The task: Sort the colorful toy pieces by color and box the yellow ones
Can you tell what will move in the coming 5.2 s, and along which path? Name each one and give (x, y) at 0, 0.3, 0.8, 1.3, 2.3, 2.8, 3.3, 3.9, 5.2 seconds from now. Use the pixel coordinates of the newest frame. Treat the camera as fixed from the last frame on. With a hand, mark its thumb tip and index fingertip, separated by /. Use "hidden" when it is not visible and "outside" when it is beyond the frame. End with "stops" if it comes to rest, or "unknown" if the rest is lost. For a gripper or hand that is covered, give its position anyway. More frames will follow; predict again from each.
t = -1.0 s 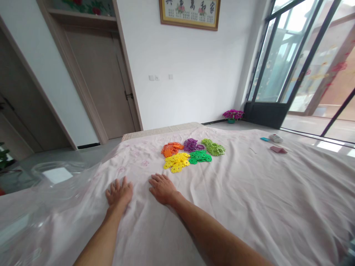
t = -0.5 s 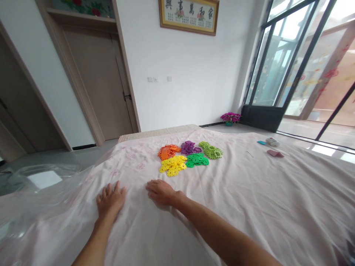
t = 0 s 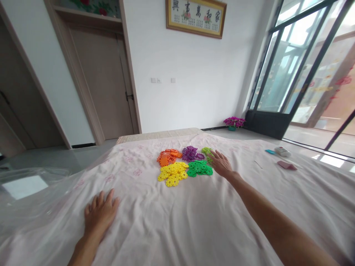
clear plastic clamshell box with white label: (26, 188) (26, 188) (26, 188) (26, 188) (26, 188) (26, 188) (21, 188) (29, 182) hidden
pile of lime green toy pieces: (210, 154) (214, 155) (216, 157) stops
left hand: (116, 199)/(111, 191) (115, 199)/(111, 191) (115, 199)/(111, 191) (115, 199)/(111, 192) (108, 198)/(112, 191) (27, 190)/outside (17, 189)/outside (11, 192)/outside unknown
right hand: (211, 161)/(207, 154) (214, 164)/(209, 159) (189, 157)/(192, 148) (188, 155)/(191, 147) (147, 203)/(142, 203) stops

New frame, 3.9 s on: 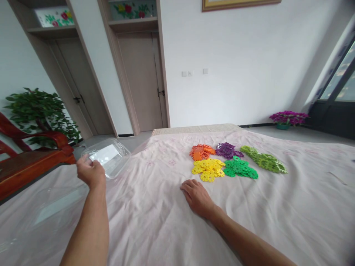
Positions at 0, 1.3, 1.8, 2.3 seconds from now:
clear plastic clamshell box with white label: (105, 157) hidden (92, 151) (92, 152)

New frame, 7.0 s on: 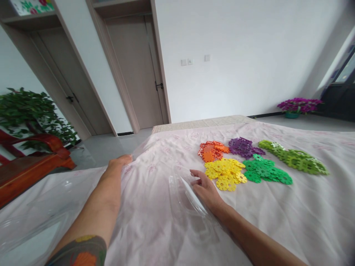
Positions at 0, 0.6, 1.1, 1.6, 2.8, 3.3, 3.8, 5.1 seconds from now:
clear plastic clamshell box with white label: (190, 205) (191, 204) (191, 204) (191, 206) (177, 210) (170, 230) (176, 191) (187, 195)
clear plastic container: (106, 171) (107, 170) (108, 170) (115, 171) (105, 184) stops
right hand: (197, 188)/(191, 172) (195, 188)/(190, 173) (195, 188)/(189, 173) (194, 187)/(189, 173) (189, 212)/(182, 183) outside/(169, 225) (202, 192)/(187, 176) (214, 171)/(210, 166)

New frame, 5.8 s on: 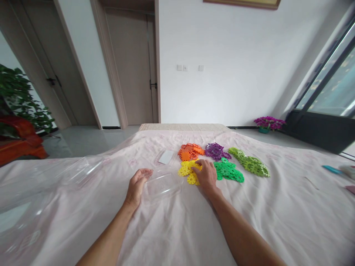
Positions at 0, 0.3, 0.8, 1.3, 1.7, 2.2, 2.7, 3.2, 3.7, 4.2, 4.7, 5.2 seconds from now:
yellow snowflake disc: hidden (190, 163) (164, 186) (164, 186) (164, 186) (164, 186) (164, 186) (164, 186) (164, 186) (164, 186) (164, 186) hidden
yellow snowflake disc: hidden hidden hidden (183, 170) (178, 170) (161, 187) (161, 187) (161, 187) hidden hidden hidden hidden
yellow snowflake disc: hidden hidden hidden hidden hidden (192, 179) (193, 179) (177, 172) (159, 186) (159, 186) (159, 186) hidden
yellow snowflake disc: hidden hidden hidden hidden hidden hidden hidden hidden (184, 170) (183, 171) (175, 169) (150, 190)
right hand: (195, 167)/(197, 164) (190, 164)/(193, 163) (185, 173)/(184, 167) (182, 172)/(181, 172) (182, 168)/(180, 166) (195, 170)/(199, 171) (193, 181)/(196, 175) (177, 171)/(179, 170) (189, 172)/(188, 163) (187, 172)/(184, 170) (178, 170)/(176, 168) (189, 173)/(182, 166)

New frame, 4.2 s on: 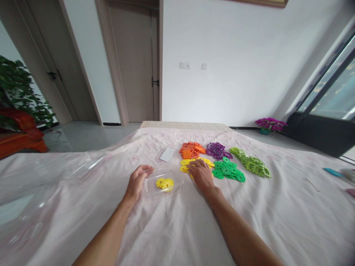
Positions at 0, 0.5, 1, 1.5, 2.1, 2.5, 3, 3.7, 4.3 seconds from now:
yellow snowflake disc: (185, 168) (177, 166) (152, 186) stops
yellow snowflake disc: hidden hidden hidden hidden (187, 167) (173, 172) (165, 179) (165, 179) hidden
yellow snowflake disc: hidden hidden hidden hidden hidden hidden hidden (187, 162) (170, 177)
right hand: (188, 170)/(186, 168) (181, 167)/(178, 166) (191, 171)/(183, 164) (187, 169)/(185, 168) (187, 169)/(188, 170) (176, 170)/(175, 168) (194, 166)/(196, 162) (189, 165)/(188, 163) (191, 163)/(189, 159)

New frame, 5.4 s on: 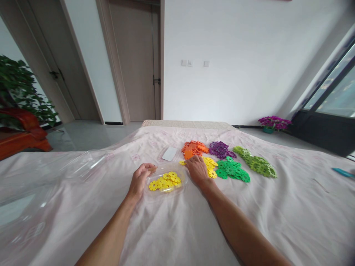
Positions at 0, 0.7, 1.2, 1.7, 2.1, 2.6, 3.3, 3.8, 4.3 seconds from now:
yellow snowflake disc: (183, 163) (173, 176) hidden hidden hidden hidden hidden hidden hidden
yellow snowflake disc: hidden hidden (189, 165) (189, 162) (171, 178) hidden hidden hidden hidden
yellow snowflake disc: hidden hidden hidden hidden hidden (196, 160) (193, 161) (172, 174) (155, 176)
right hand: (186, 165)/(185, 166) (187, 161)/(183, 162) (188, 168)/(188, 167) (193, 159)/(191, 160) (179, 164)/(175, 164) (198, 160)/(199, 159) (198, 160)/(197, 158) (183, 158)/(179, 158) (192, 162)/(195, 162)

